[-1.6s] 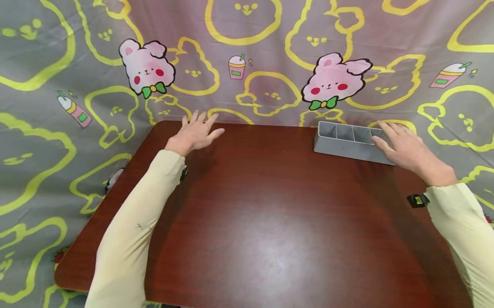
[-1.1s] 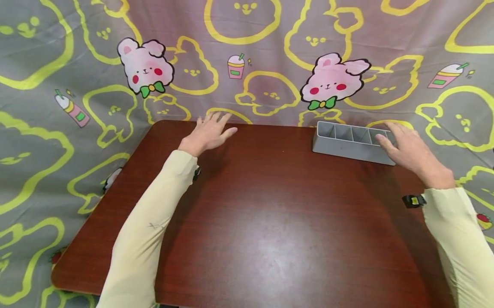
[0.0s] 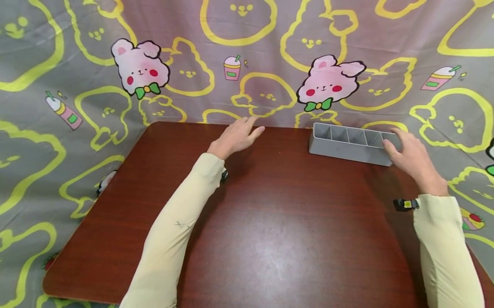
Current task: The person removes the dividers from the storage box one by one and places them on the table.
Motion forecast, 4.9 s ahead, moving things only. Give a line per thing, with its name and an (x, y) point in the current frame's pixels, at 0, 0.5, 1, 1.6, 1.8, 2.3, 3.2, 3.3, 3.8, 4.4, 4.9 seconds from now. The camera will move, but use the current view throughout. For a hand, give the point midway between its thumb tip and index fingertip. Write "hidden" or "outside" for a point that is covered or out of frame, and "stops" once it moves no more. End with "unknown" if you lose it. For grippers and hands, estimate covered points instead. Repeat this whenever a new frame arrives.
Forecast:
left hand: (262, 122) (276, 126) (287, 130) (302, 136) (306, 137) (312, 139) (317, 140) stops
right hand: (388, 133) (397, 138) (402, 144) (408, 143) (409, 143) (412, 147) (406, 150) stops

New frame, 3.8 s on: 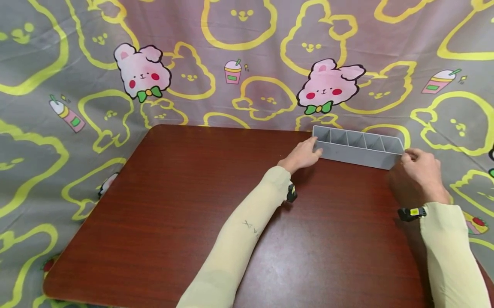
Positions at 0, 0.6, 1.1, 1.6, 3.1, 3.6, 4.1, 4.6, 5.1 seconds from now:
gray plastic storage box: (356, 147) (358, 151) (356, 152) (355, 153) (350, 155) (345, 155) (343, 157) (340, 157) (335, 157)
square gray divider: (330, 136) (331, 139) (331, 140) (328, 142) (323, 146) (319, 146) (317, 147) (313, 147) (308, 148)
left hand: (320, 142) (320, 141) (317, 142) (314, 142) (308, 141) (303, 140) (302, 140) (298, 141) (292, 142)
right hand: (407, 153) (410, 154) (407, 153) (407, 155) (399, 151) (394, 150) (391, 151) (388, 151) (382, 151)

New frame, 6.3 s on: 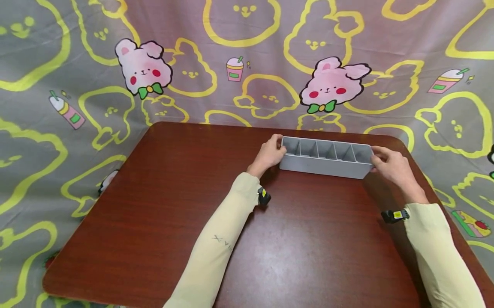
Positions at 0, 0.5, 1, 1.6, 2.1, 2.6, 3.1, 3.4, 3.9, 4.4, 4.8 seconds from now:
gray plastic storage box: (326, 157) (321, 156) (318, 155) (312, 155) (306, 155) (303, 155) (299, 154) (298, 155) (295, 155) (292, 155) (290, 154)
square gray divider: (299, 147) (295, 146) (292, 146) (286, 146) (281, 146) (278, 146) (274, 146) (272, 146) (270, 146) (266, 146) (265, 146)
left hand: (284, 141) (278, 140) (275, 141) (270, 142) (264, 142) (262, 142) (257, 142) (256, 142) (253, 142) (250, 142) (248, 142)
right hand: (374, 151) (366, 150) (363, 149) (356, 147) (350, 147) (346, 147) (341, 146) (342, 146) (338, 146) (334, 145) (332, 145)

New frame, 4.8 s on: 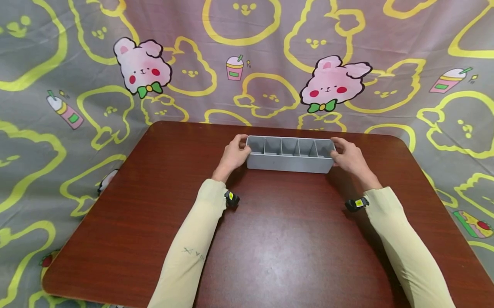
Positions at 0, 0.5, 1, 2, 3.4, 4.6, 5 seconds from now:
left hand: (248, 141) (246, 141) (246, 140) (252, 133) (264, 143) (262, 146) (263, 142)

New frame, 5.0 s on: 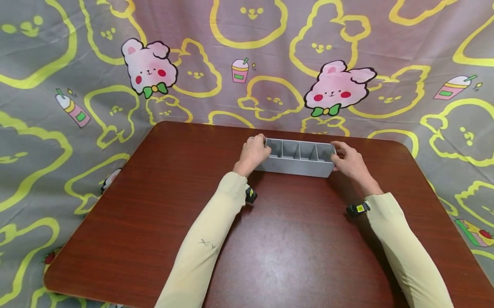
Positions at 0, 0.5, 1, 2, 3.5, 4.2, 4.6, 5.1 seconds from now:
square gray divider: (266, 145) (266, 143) (266, 140) (267, 135) (280, 147) (291, 159) (299, 166) (308, 178)
left hand: (266, 144) (267, 141) (266, 138) (267, 132) (274, 135) (288, 145) (299, 152) (310, 164)

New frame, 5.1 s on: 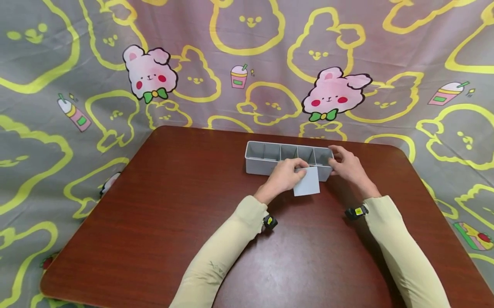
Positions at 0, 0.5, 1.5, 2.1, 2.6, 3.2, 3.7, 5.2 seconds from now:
square gray divider: (306, 181) (309, 192) (314, 208) stops
left hand: (308, 168) (312, 180) (314, 197) (315, 197) (316, 189) (302, 171) (289, 155) (283, 151)

